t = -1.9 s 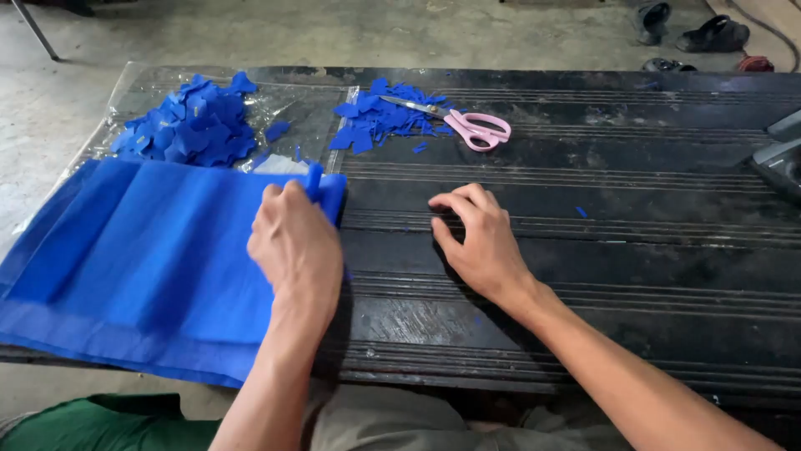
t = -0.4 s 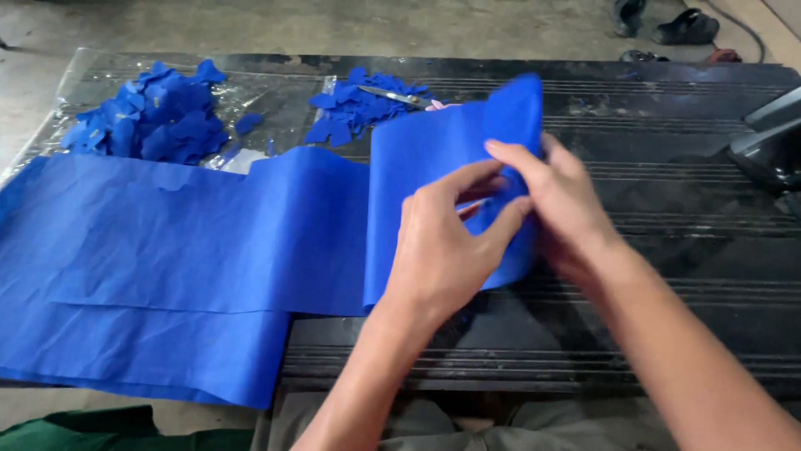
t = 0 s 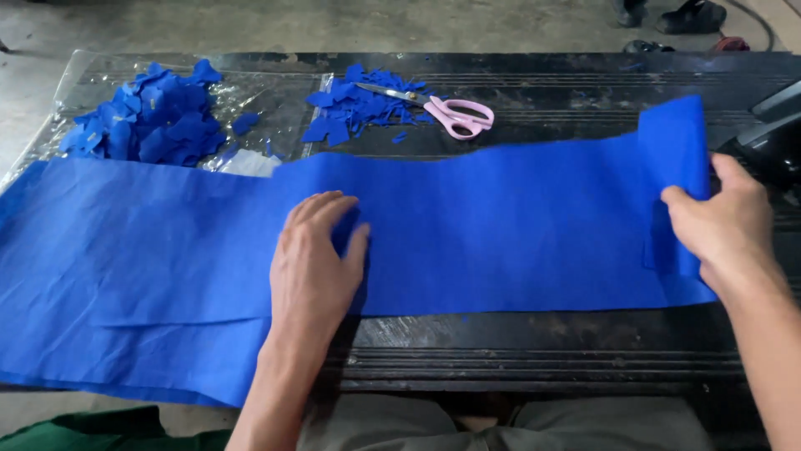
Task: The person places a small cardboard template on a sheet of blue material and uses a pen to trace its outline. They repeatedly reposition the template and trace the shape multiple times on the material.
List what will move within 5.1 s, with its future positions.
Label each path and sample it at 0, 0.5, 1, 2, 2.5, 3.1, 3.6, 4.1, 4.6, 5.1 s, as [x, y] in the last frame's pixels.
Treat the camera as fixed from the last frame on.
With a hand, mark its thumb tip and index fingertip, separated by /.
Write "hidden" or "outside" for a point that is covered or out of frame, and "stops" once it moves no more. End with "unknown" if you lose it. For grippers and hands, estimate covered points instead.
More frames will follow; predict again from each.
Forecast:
long blue strip with notched edge: [457, 232] [505, 220] [586, 227] [616, 232] [578, 226] stops
wide folded blue sheet: [131, 269] [131, 269] [131, 269] [131, 269] [131, 269] [131, 269] [131, 269] [131, 269] [181, 268] [85, 288]
left hand: [362, 227]/[356, 198] [459, 241]/[454, 203] [400, 238]/[380, 215] [422, 265]/[413, 241] [412, 259]/[404, 244] [403, 253]/[406, 232] [401, 238]/[401, 219] [420, 248]/[413, 242] [343, 232]/[341, 207] [173, 213]/[161, 185]
right hand: [673, 192]/[692, 163] [483, 229]/[508, 190] [571, 219]/[582, 195] [519, 273]/[526, 213] [453, 286]/[440, 227] [446, 273]/[425, 220] [457, 260]/[440, 205] [451, 235]/[444, 221] [449, 240]/[445, 231] [350, 236]/[347, 232]

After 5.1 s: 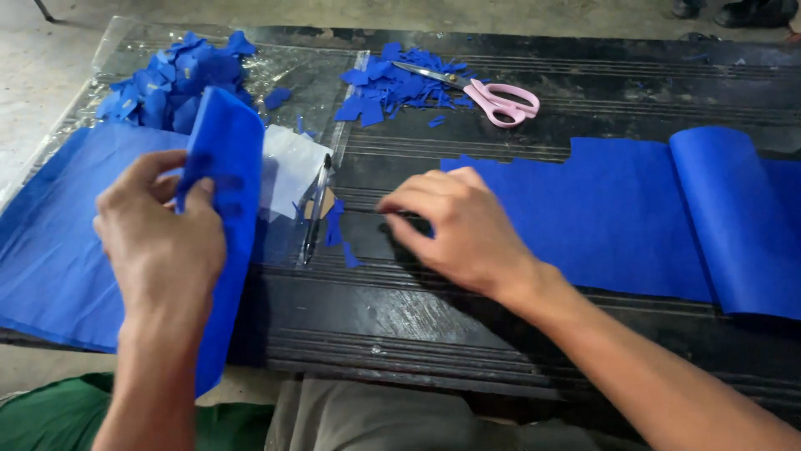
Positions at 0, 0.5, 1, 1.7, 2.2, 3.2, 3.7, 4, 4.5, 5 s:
wide folded blue sheet: [113, 257] [107, 253] [201, 245] stops
ballpoint pen: [317, 209] [302, 232] [398, 198] [562, 215] [513, 226] [506, 221] [507, 207] [507, 209] [487, 224] [490, 225]
small brown cardboard template: [322, 204] [332, 201] [342, 199] [484, 236] [475, 248] [473, 245] [474, 232] [474, 233] [452, 246] [456, 249]
left hand: [203, 185]/[193, 156] [241, 211]/[253, 192] [336, 210]/[326, 198] [462, 234]/[472, 219] [452, 243]/[458, 228] [437, 240]/[445, 239] [445, 236]/[446, 228] [444, 237]/[448, 228] [440, 230]/[446, 225] [445, 236]/[449, 226]
right hand: [385, 222]/[381, 218] [310, 216]/[295, 218] [399, 187]/[393, 183] [516, 232]/[512, 211] [470, 263]/[469, 238] [475, 258]/[470, 237] [477, 245]/[472, 221] [479, 248]/[473, 228] [455, 262]/[455, 243] [454, 263]/[457, 243]

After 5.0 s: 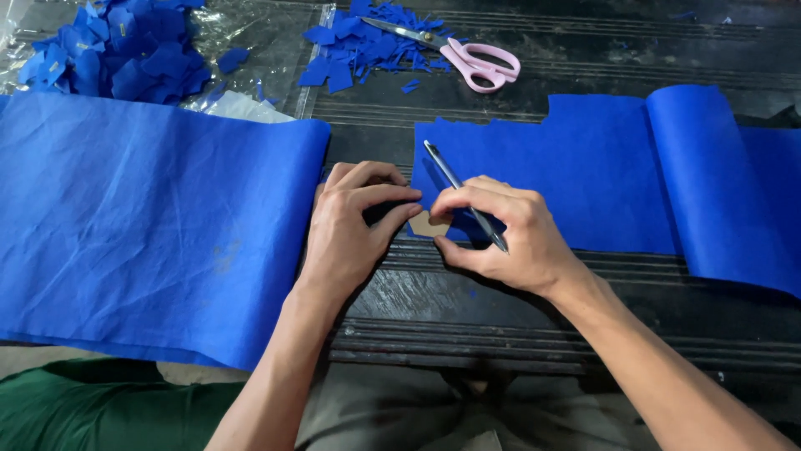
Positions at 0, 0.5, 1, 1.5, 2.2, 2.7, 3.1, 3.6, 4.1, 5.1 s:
left hand: [419, 209]/[423, 198] [421, 204]/[424, 193] [418, 196]/[424, 191] [417, 199]/[424, 192] [420, 207]/[424, 194] [421, 209]/[422, 194] [413, 194]/[419, 194] [421, 195]/[419, 191] [425, 224]/[431, 214] [427, 225]/[432, 217]

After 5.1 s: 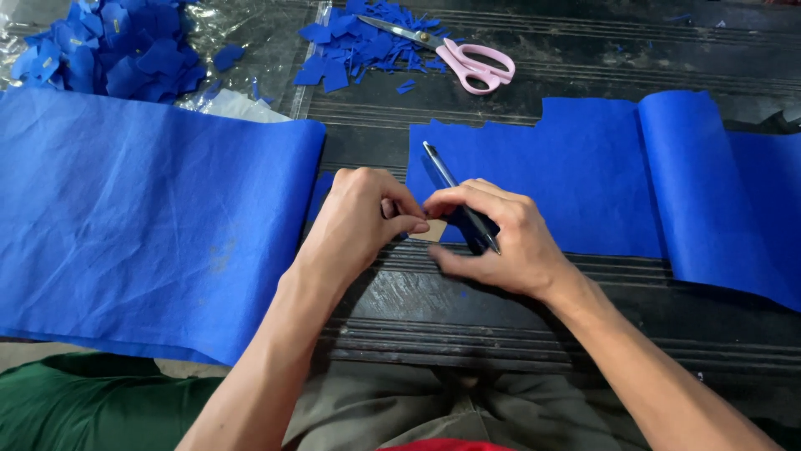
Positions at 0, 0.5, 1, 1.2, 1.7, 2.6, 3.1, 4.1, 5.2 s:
ballpoint pen: [462, 198] [521, 122] [544, 206] [530, 230] [521, 239] [516, 246] [511, 227] [511, 222] [505, 228]
left hand: [419, 228]/[425, 222] [418, 229]/[424, 226] [427, 228]/[428, 227] [433, 231]/[432, 232] [419, 222]/[420, 244] [417, 215]/[425, 235] [431, 221]/[428, 236] stops
right hand: [423, 248]/[426, 208] [500, 163]/[534, 116] [473, 192]/[481, 183] [461, 230]/[468, 207] [450, 242]/[464, 226] [459, 236]/[467, 229] [450, 234]/[460, 228] [446, 225]/[459, 220] [440, 243]/[453, 235]

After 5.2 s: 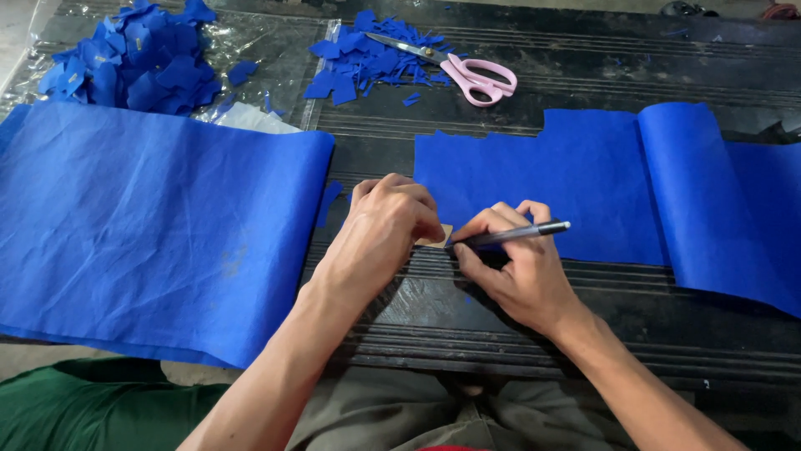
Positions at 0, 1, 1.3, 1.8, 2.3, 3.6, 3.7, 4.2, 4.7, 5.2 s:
ballpoint pen: [508, 234] [507, 242] [509, 235] [507, 241] [532, 235] [489, 180] [493, 195] [487, 200] [485, 202] [458, 168]
left hand: [438, 228]/[430, 238] [437, 228]/[431, 239] [436, 228]/[431, 239] [434, 228]/[431, 242] [432, 227]/[430, 243] [429, 243]/[422, 237] stops
right hand: [446, 249]/[458, 241] [445, 251]/[457, 244] [451, 237]/[463, 234] [448, 248]/[460, 245] [472, 220]/[465, 212] [438, 208]/[434, 196] [433, 215]/[434, 203] [428, 222]/[431, 214] [427, 222]/[429, 216] [417, 213]/[422, 209]

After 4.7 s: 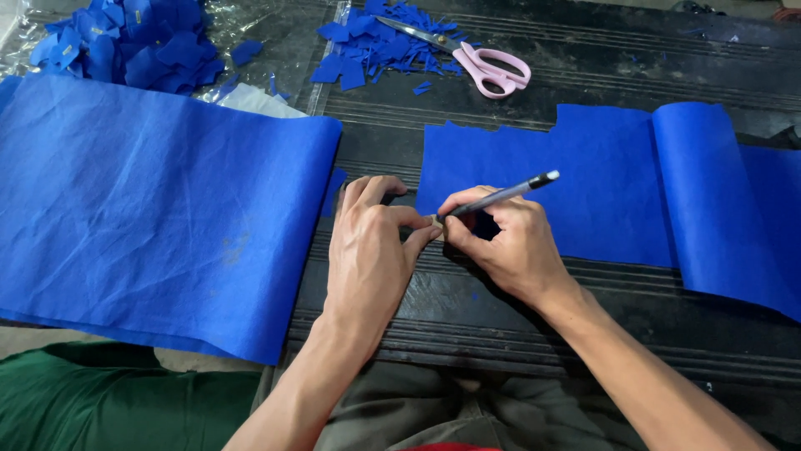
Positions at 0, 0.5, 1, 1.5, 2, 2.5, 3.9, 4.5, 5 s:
ballpoint pen: [498, 197] [472, 160] [466, 155] [476, 160] [480, 162] [518, 162] [513, 174] stops
left hand: [435, 235]/[427, 226] [435, 235]/[427, 228] [435, 235]/[427, 229] [436, 235]/[430, 228] [437, 236]/[429, 227] [439, 233]/[427, 225] [448, 237]/[444, 231] stops
right hand: [437, 215]/[439, 208] [428, 205]/[432, 201] [429, 202]/[430, 195] [433, 204]/[432, 194] [435, 206]/[433, 199] [458, 190]/[453, 183] [456, 209]/[456, 200] stops

